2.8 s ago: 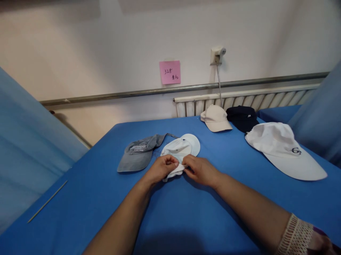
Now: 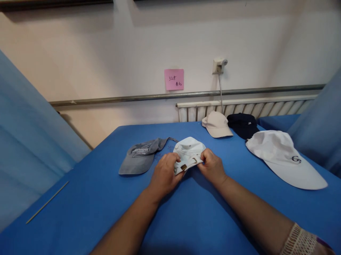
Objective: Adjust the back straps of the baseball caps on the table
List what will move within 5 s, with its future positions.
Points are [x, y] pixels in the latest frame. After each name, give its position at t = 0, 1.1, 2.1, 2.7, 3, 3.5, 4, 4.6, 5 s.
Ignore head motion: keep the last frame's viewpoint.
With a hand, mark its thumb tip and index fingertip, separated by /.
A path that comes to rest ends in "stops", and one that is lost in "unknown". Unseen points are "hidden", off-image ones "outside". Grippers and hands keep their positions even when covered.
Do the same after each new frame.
white baseball cap with small navy pony logo: [189, 153] [194, 154] [189, 150] [193, 161] [194, 162] [191, 173] [188, 171] [187, 171] [187, 167]
left hand: [182, 171]/[181, 163] [188, 177]/[185, 172] [174, 158]/[172, 164] [178, 162]/[177, 161] [184, 163]/[183, 163] [191, 172]/[191, 163] [171, 160]/[171, 159] [169, 165]/[170, 163] [168, 164]/[169, 162]
right hand: [200, 160]/[202, 162] [205, 154]/[209, 155] [204, 161]/[198, 152] [209, 156]/[203, 156] [194, 162]/[193, 155] [196, 165]/[196, 163] [202, 158]/[202, 158] [202, 172]/[196, 170] [204, 157]/[204, 157]

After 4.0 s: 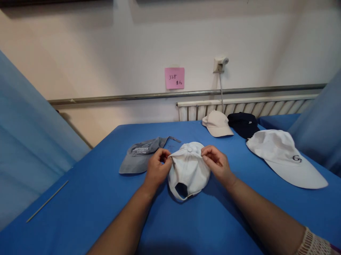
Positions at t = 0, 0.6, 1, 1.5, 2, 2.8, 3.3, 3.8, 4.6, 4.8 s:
white baseball cap with small navy pony logo: [189, 170] [188, 170] [188, 166] [189, 168] [186, 179] [190, 178] stops
right hand: [202, 157]/[203, 157] [202, 171]/[196, 169] [205, 156]/[204, 156] [201, 156]/[201, 158] [196, 172]/[198, 176] [204, 160]/[205, 161] [202, 159]/[204, 161] [201, 170]/[200, 163] [207, 160]/[209, 162] [203, 171]/[202, 166]

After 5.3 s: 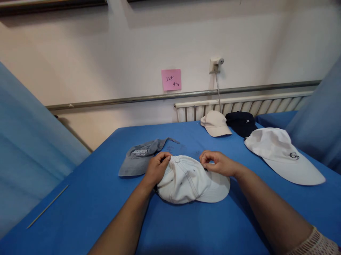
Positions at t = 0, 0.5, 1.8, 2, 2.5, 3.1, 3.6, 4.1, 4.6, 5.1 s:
white baseball cap with small navy pony logo: [191, 180] [192, 182] [197, 178] [195, 171] [192, 175] [189, 178] [185, 183] [196, 166] [241, 147] [244, 150]
left hand: [170, 157]/[172, 159] [172, 159]/[174, 161] [168, 185]/[170, 183] [164, 174]/[161, 174] [173, 168]/[171, 164] [165, 158]/[164, 158] [161, 154]/[160, 153] [157, 150]/[154, 149] [171, 159]/[170, 160] [173, 162]/[172, 163]
right hand: [204, 167]/[205, 168] [205, 178]/[204, 172] [208, 161]/[209, 158] [210, 159]/[211, 157] [205, 162]/[206, 159] [211, 158]/[215, 163] [221, 175]/[218, 176] [231, 174]/[232, 177] [264, 167]/[269, 170] [268, 171]/[272, 174]

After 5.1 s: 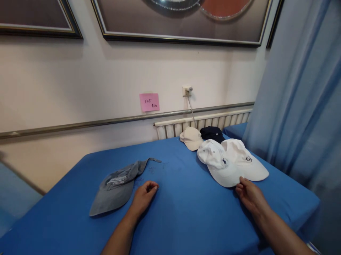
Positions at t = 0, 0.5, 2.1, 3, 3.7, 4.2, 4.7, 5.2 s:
gray baseball cap with white lettering: [117, 186] [117, 186] [165, 187] [163, 181] [166, 185] [171, 182] [161, 180] [163, 186]
left hand: [158, 187]/[158, 188] [159, 188]/[159, 188] [147, 184]/[153, 181] [167, 202]/[170, 200] [157, 182]/[155, 179] [170, 195]/[172, 185] [159, 187]/[161, 182] [161, 185]/[163, 181]
right hand: [237, 177]/[241, 179] [233, 182]/[237, 183] [194, 173]/[193, 170] [189, 190]/[179, 186] [180, 177]/[180, 180] [185, 172]/[183, 173] [174, 197]/[167, 192] [175, 189]/[171, 187]

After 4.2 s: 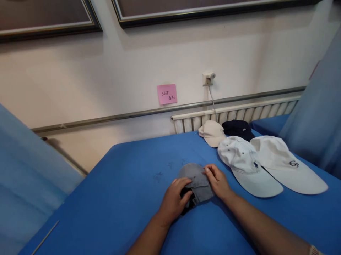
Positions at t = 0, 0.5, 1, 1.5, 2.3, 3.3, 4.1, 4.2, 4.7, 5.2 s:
gray baseball cap with white lettering: [196, 184] [184, 180] [186, 184] [186, 185] [187, 184] [187, 185] [187, 187] [187, 188] [184, 189] [187, 187]
left hand: [191, 193]/[193, 182] [178, 183]/[180, 177] [181, 181]/[182, 176] [176, 176]/[178, 174] [190, 190]/[189, 181] [192, 189]/[187, 181] [182, 191]/[181, 179] [182, 190]/[184, 182] [174, 181]/[173, 175] [188, 186]/[189, 187]
right hand: [207, 169]/[204, 171] [194, 195]/[187, 189] [196, 187]/[191, 184] [198, 179]/[198, 179] [198, 189]/[197, 188] [194, 195]/[190, 191] [200, 190]/[199, 183] [199, 191]/[198, 184] [199, 189]/[198, 182] [198, 192]/[197, 186]

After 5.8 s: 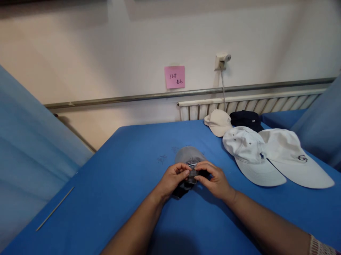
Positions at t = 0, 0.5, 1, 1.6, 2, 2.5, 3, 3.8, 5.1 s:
left hand: [192, 171]/[190, 172] [194, 175]/[191, 172] [195, 175]/[193, 169] [192, 174]/[189, 170] [193, 174]/[189, 171] [174, 160]/[174, 158] [195, 179]/[195, 172] [193, 170]/[189, 173] [194, 176]/[191, 167]
right hand: [196, 177]/[195, 171] [196, 178]/[194, 172] [196, 177]/[193, 172] [196, 177]/[193, 172] [197, 175]/[196, 174] [198, 179]/[197, 181] [199, 176]/[197, 179] [197, 178]/[190, 175] [195, 181]/[191, 176]

